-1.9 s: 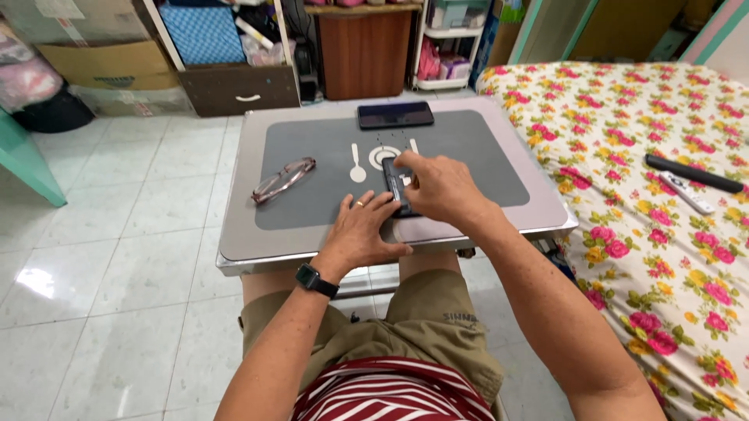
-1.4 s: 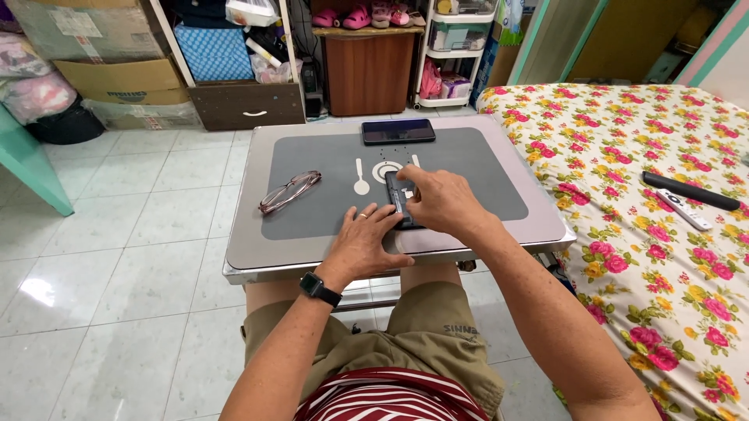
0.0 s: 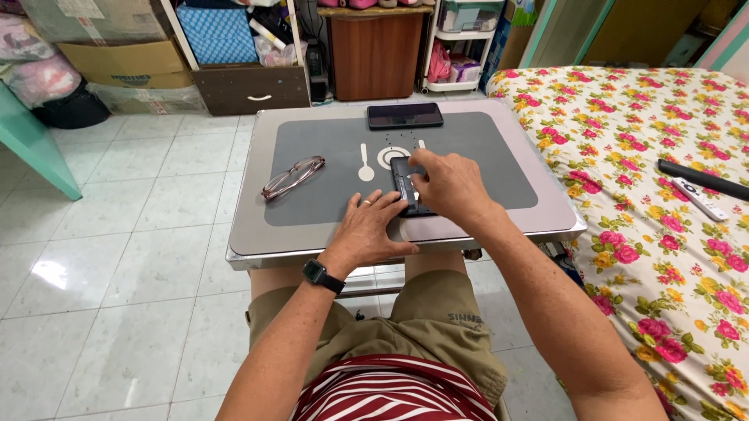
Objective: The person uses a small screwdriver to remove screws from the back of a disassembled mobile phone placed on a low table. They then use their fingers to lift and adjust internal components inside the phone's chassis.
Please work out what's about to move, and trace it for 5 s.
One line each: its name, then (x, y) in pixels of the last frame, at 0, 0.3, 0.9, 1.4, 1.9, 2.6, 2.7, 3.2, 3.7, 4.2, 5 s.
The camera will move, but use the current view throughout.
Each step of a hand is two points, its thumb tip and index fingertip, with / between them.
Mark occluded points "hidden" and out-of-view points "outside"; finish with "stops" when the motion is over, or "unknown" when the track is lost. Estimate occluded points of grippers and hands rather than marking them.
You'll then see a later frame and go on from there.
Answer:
small gold screwdriver: hidden hidden hidden hidden hidden hidden hidden (430, 177) (429, 178) (434, 172) (437, 127)
left hand: (421, 251)/(408, 204) (420, 252)/(407, 204) (421, 252)/(408, 204) (421, 251)/(408, 203) (422, 252)/(408, 204) (421, 252)/(408, 204) (420, 252)/(408, 204) (416, 252)/(408, 204) (417, 254)/(408, 204) (417, 253)/(408, 204) (377, 146)/(380, 148)
right hand: (420, 178)/(413, 164) (420, 179)/(412, 164) (422, 177)/(416, 165) (422, 182)/(412, 163) (419, 179)/(416, 165) (423, 178)/(413, 162) (423, 180)/(412, 162) (424, 183)/(415, 158) (431, 184)/(414, 161) (433, 177)/(419, 153) (435, 123)/(439, 110)

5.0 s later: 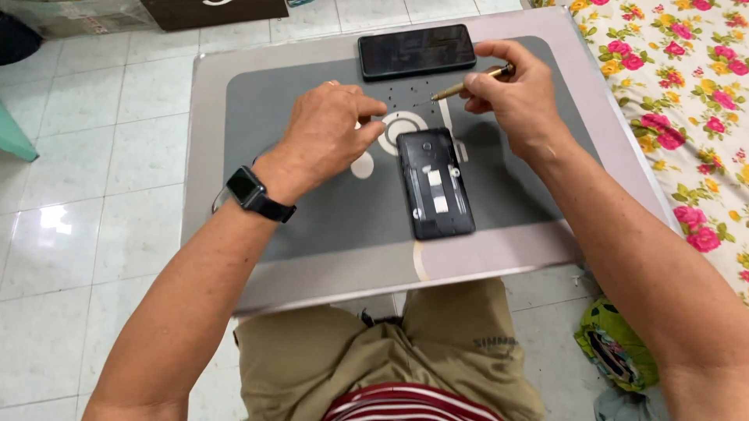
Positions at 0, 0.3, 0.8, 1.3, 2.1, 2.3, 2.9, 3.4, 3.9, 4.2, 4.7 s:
small gold screwdriver: (470, 84) (461, 90) (456, 98) (463, 96) (536, 179) (551, 244) (526, 242) (483, 229) (463, 225) (473, 225) (468, 222)
left hand: (375, 124)/(380, 125) (394, 120)/(377, 123) (402, 125)/(383, 130) (402, 117)/(379, 124) (409, 206)/(406, 163) (431, 245)/(425, 192) (434, 254)/(425, 197) (431, 255)/(424, 200) (432, 249)/(423, 204) stops
right hand: (467, 78)/(473, 52) (456, 85)/(463, 59) (454, 95)/(459, 66) (464, 88)/(470, 63) (577, 171)/(560, 167) (572, 221)/(584, 201) (537, 232)/(546, 215) (499, 224)/(490, 209) (478, 216)/(456, 208) (493, 220)/(468, 208) (490, 208)/(467, 201)

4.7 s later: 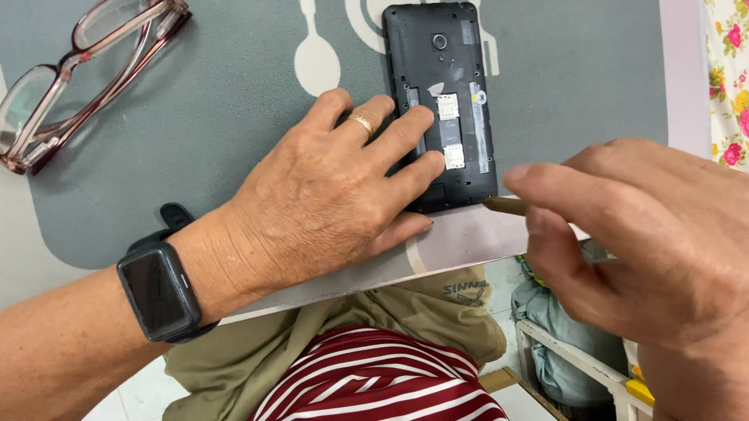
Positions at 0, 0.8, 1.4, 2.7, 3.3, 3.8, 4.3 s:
small gold screwdriver: (510, 207) (499, 204) (504, 207) (483, 201) (493, 204) (483, 205) (540, 204)
left hand: (423, 222)/(422, 156) (423, 218)/(414, 158) (424, 219)/(416, 160) (428, 198)/(407, 176) (424, 188)/(403, 182) (422, 189)/(401, 182) (421, 230)/(415, 170)
right hand: (550, 185)/(518, 172) (534, 184)/(522, 170) (551, 194)/(505, 175) (527, 194)/(497, 173) (532, 184)/(511, 178) (525, 223)/(499, 206) (510, 183)/(515, 165)

